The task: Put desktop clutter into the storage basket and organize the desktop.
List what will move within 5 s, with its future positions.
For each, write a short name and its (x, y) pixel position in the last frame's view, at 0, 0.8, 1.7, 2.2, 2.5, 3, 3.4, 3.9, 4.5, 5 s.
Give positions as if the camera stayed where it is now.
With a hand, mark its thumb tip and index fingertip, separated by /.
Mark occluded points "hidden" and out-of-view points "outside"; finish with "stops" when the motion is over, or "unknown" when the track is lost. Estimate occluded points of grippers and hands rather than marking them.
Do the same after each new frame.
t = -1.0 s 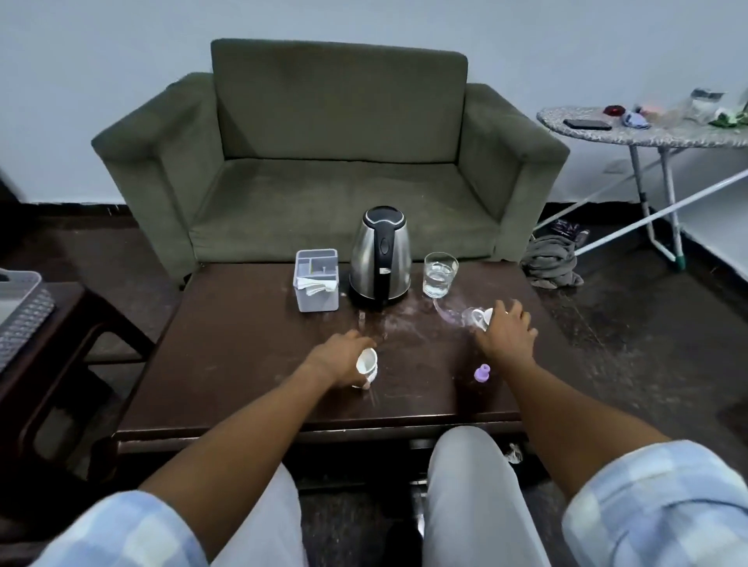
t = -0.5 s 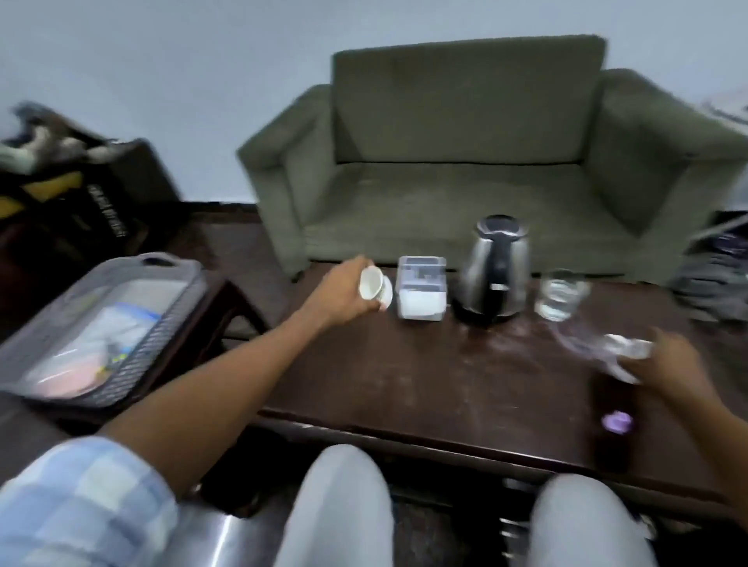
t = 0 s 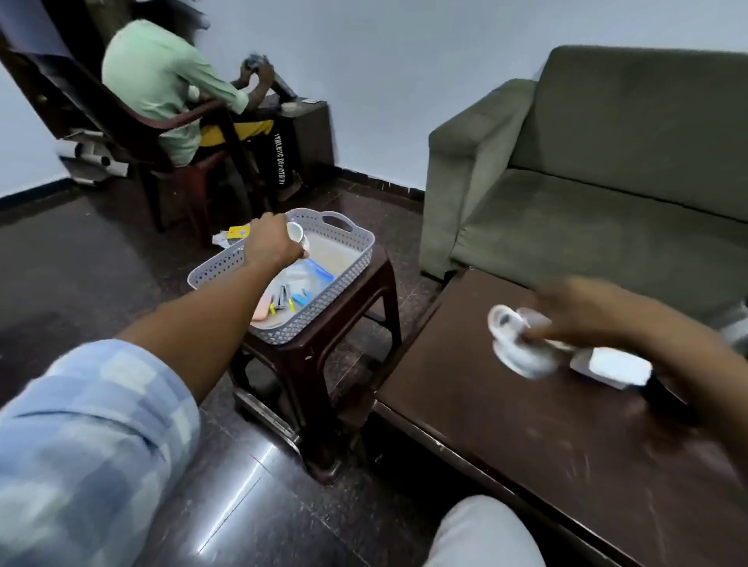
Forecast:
white teacup: (296, 237) hidden (281, 257) (281, 257) (281, 257) (281, 257) hidden hidden hidden hidden
white teacup: (521, 341) (326, 263) stops
small purple bottle: hidden hidden outside (377, 260) (292, 265) (305, 282) stops
steel electric kettle: (730, 363) (730, 363) (730, 363) (730, 363) (730, 363) (743, 364) (740, 358) outside outside outside
clear plastic organizer box with tissues: (610, 366) (610, 366) (610, 366) (610, 366) (610, 366) (610, 366) (625, 346) (603, 363) (603, 365) (607, 368)
left hand: (311, 256)/(288, 226) (319, 257)/(306, 219) (485, 303)/(475, 265) (374, 280)/(375, 266) (295, 275)/(286, 270) (466, 294)/(475, 275) (611, 377)/(619, 349) (578, 384)/(589, 377) (579, 394)/(593, 367) (579, 398)/(599, 365)
right hand: (508, 335)/(532, 330) (365, 266)/(371, 236) outside (365, 267)/(376, 260) (321, 276)/(328, 259) outside outside outside outside outside

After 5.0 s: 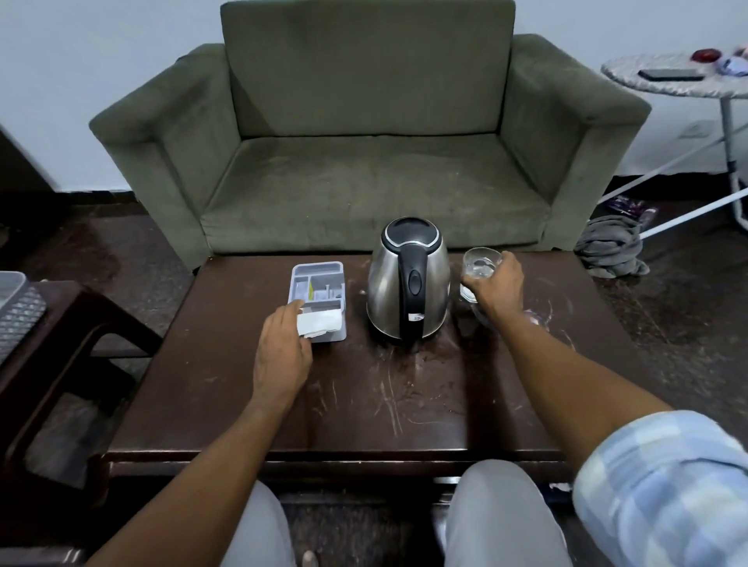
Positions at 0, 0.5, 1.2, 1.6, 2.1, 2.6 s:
glass of water: (479, 274) (497, 310) stops
left hand: (295, 343)/(300, 304) (286, 344)/(297, 323) (283, 336)/(288, 310) (274, 323)/(283, 320) (287, 345)/(283, 302) (294, 351)/(294, 311)
right hand: (462, 276)/(495, 265) (477, 311)/(520, 294) (476, 283)/(510, 255) (330, 313)/(323, 301) (393, 293)/(413, 299) (395, 293)/(416, 299)

